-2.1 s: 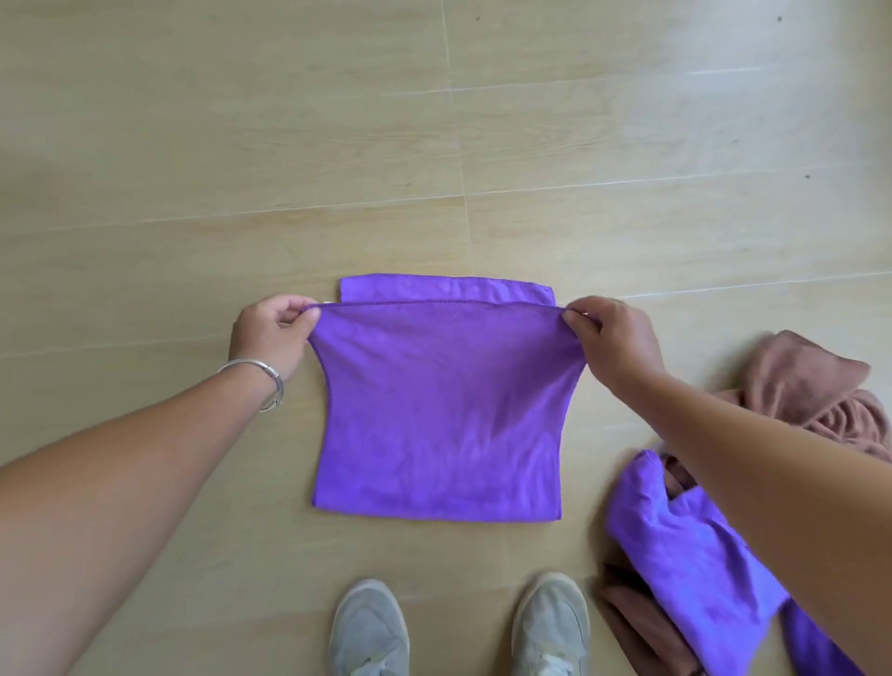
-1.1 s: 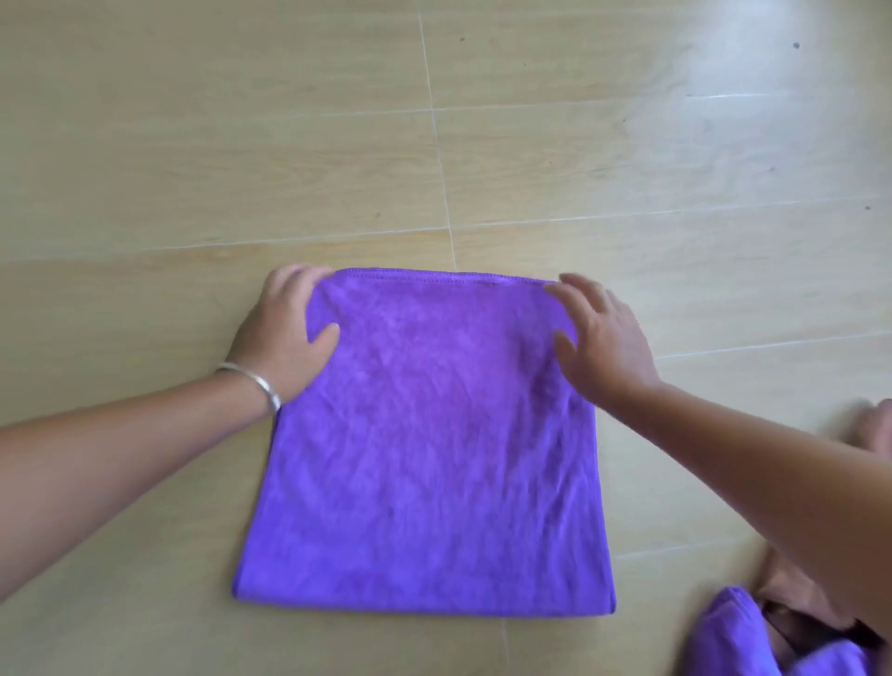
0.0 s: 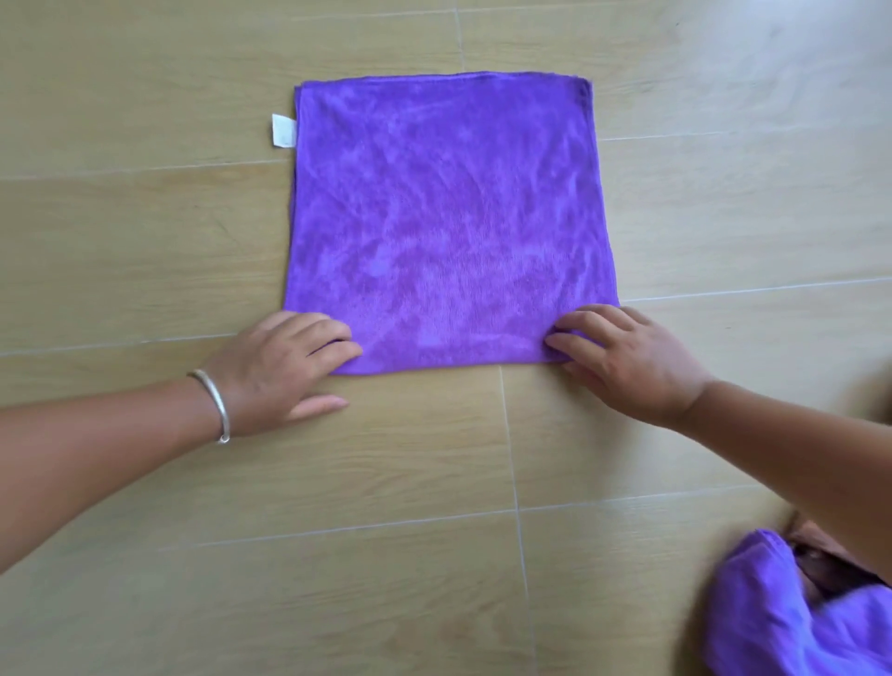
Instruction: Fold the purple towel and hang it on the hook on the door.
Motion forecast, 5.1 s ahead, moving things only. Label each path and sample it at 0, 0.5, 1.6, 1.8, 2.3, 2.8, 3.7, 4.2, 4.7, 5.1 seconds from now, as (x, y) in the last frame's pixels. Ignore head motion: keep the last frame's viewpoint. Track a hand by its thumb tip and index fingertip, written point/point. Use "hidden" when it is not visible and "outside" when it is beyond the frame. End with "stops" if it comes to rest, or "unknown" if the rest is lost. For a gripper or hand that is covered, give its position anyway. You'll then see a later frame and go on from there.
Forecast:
purple towel: (449, 226) (447, 203) hidden hidden hidden hidden hidden hidden hidden hidden
left hand: (348, 394)/(347, 349) (249, 344)/(281, 330) unknown
right hand: (566, 359)/(553, 337) (609, 310)/(580, 299) unknown

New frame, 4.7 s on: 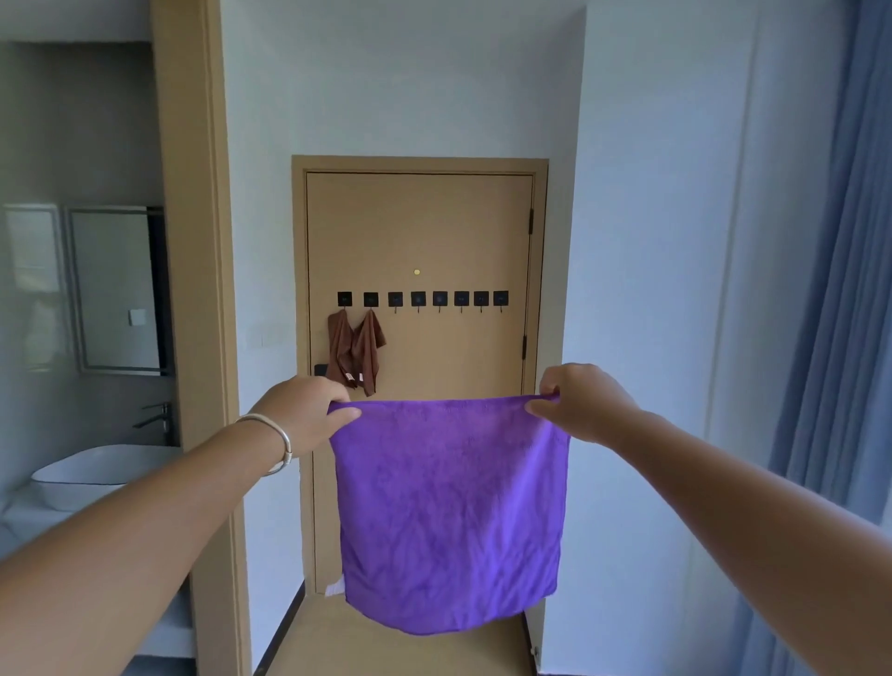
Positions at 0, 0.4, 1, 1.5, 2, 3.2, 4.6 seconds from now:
purple towel: (450, 510) (450, 468) (440, 407) (422, 388) (400, 366) (388, 343) (390, 351)
left hand: (356, 405)/(342, 424) (369, 379)/(358, 392) (398, 352)/(384, 360) (382, 340)/(373, 346) (367, 326)/(360, 333) (373, 309)/(379, 310) (386, 319)/(390, 321)
right hand: (529, 401)/(546, 407) (492, 375)/(505, 378) (479, 355)/(487, 357) (450, 337)/(454, 339) (433, 333)/(422, 327) (406, 310)/(409, 312) (400, 318)/(399, 318)

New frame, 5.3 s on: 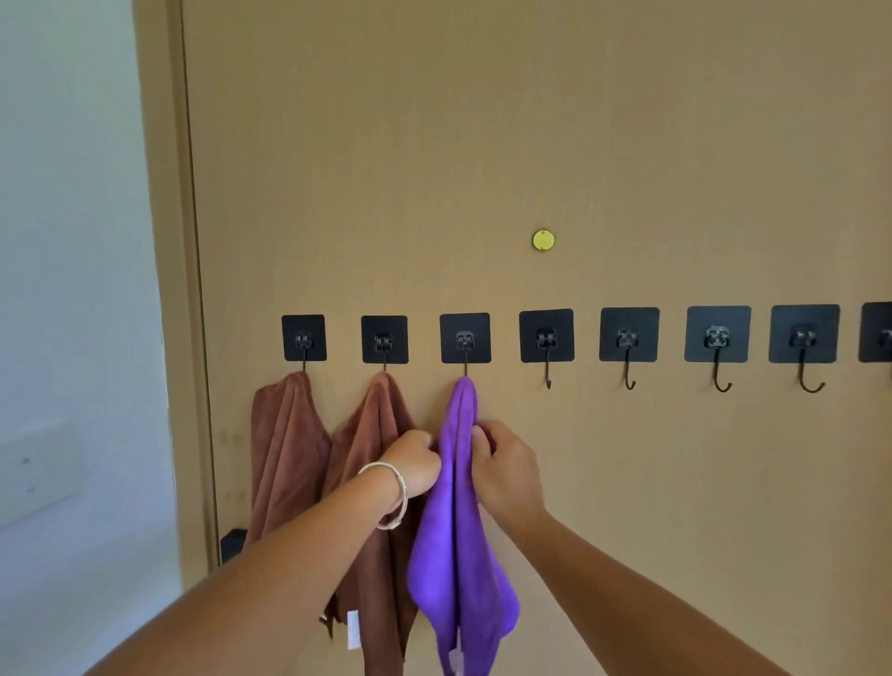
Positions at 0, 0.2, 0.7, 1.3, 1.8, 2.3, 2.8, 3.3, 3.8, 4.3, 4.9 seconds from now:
purple towel: (460, 537) (434, 535) (462, 554) (462, 554) hidden hidden hidden hidden hidden hidden hidden
left hand: (433, 457)/(447, 467) (418, 443)/(420, 455) (487, 452)/(479, 392) outside unknown
right hand: (480, 430)/(466, 428) (478, 432)/(473, 433) (524, 476)/(548, 424) outside unknown

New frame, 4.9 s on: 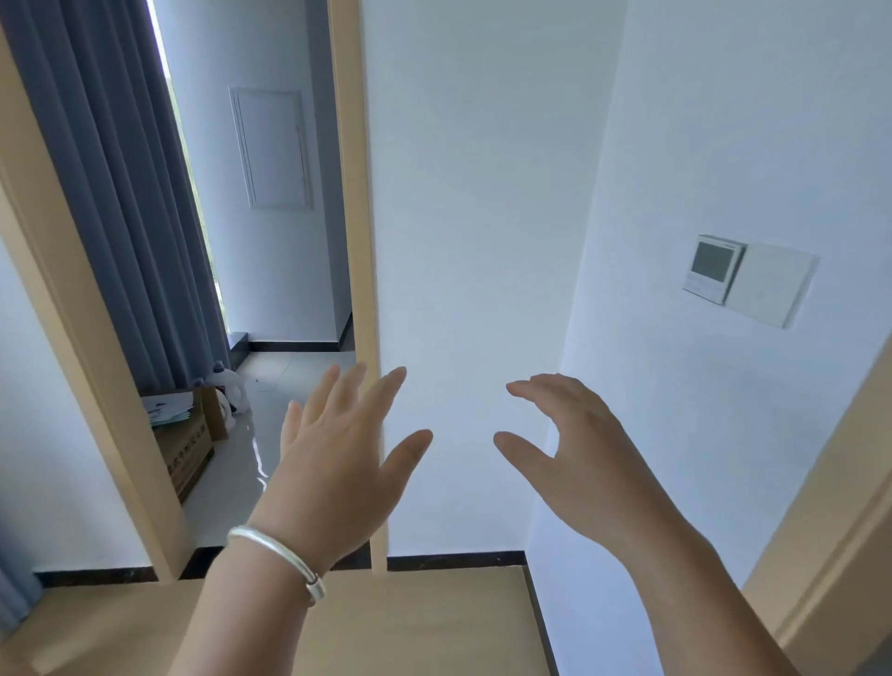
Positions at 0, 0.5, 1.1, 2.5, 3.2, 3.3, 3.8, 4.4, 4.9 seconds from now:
left hand: (424, 421)/(398, 352) (311, 308)/(296, 270) (208, 303)/(184, 279) outside outside outside outside outside outside
right hand: (500, 433)/(504, 379) (355, 318)/(362, 290) (245, 299)/(241, 281) outside outside outside outside outside outside

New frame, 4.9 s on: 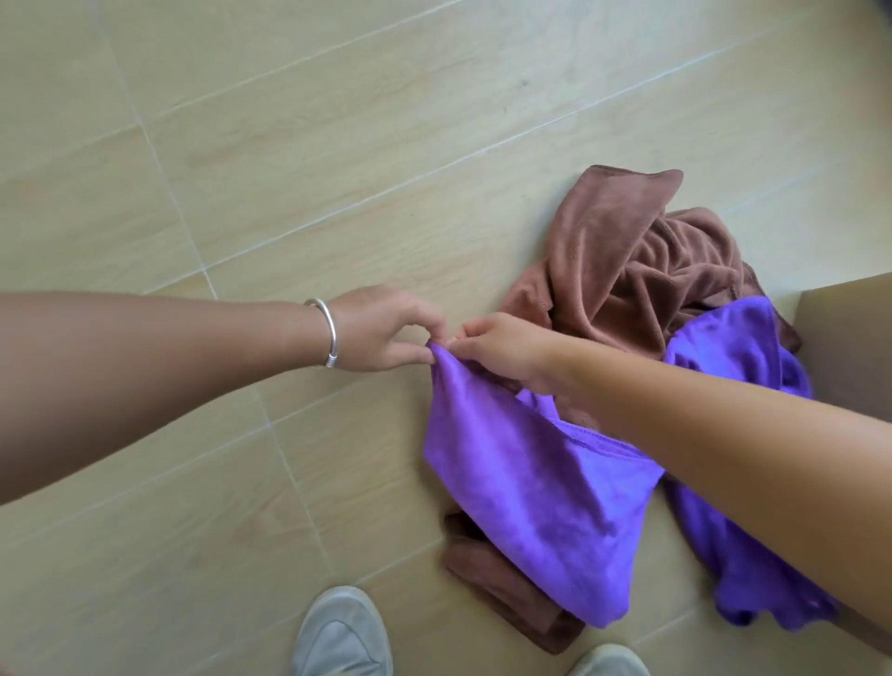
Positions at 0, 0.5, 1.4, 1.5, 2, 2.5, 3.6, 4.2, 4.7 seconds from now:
purple towel: (544, 488) (459, 313) (414, 212) (413, 216) (461, 171) outside hidden hidden hidden
left hand: (436, 353)/(438, 345) (294, 180)/(301, 172) (383, 81)/(380, 62) (385, 76)/(361, 54) (419, 152)/(421, 125) outside outside unknown
right hand: (441, 346)/(460, 357) (533, 92)/(524, 121) (377, 150)/(365, 43) (382, 144)/(376, 63) outside unknown

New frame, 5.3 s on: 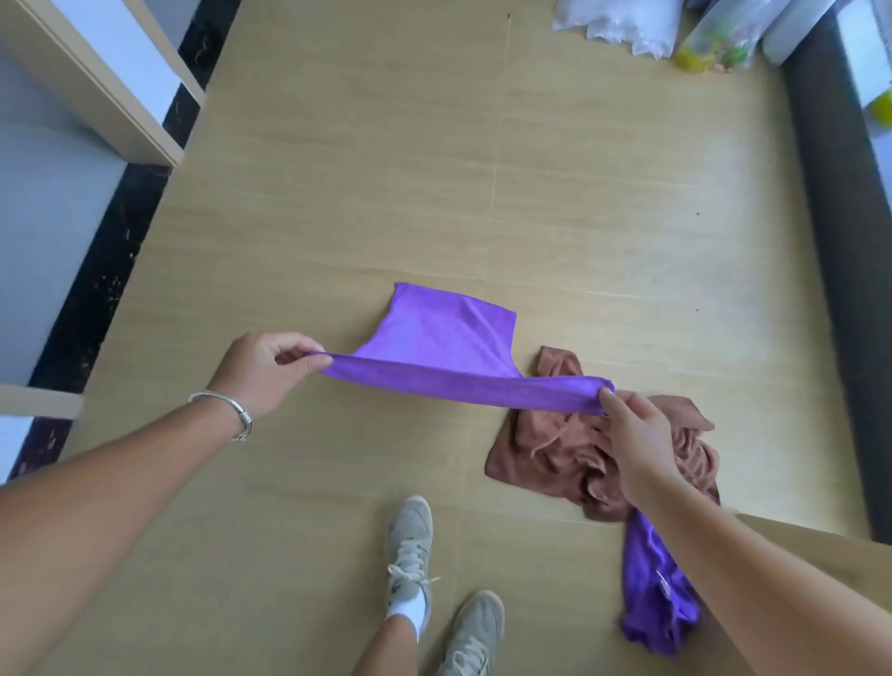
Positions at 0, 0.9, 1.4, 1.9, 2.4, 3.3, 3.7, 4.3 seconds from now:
purple towel: (449, 348) (446, 407) (445, 408) (450, 382) (449, 386) (452, 385) stops
left hand: (326, 361)/(324, 364) (389, 353)/(390, 355) (401, 334)/(400, 337) (406, 302)/(406, 304) (404, 314)/(396, 305) (381, 423)/(379, 408) (380, 431)/(372, 417) (386, 427)/(384, 429)
right hand: (602, 392)/(594, 401) (522, 373)/(522, 374) (520, 357)/(520, 360) (529, 323)/(528, 327) (521, 336)/(533, 330) (488, 449)/(501, 449) (491, 446)/(504, 450) (497, 445)/(506, 449)

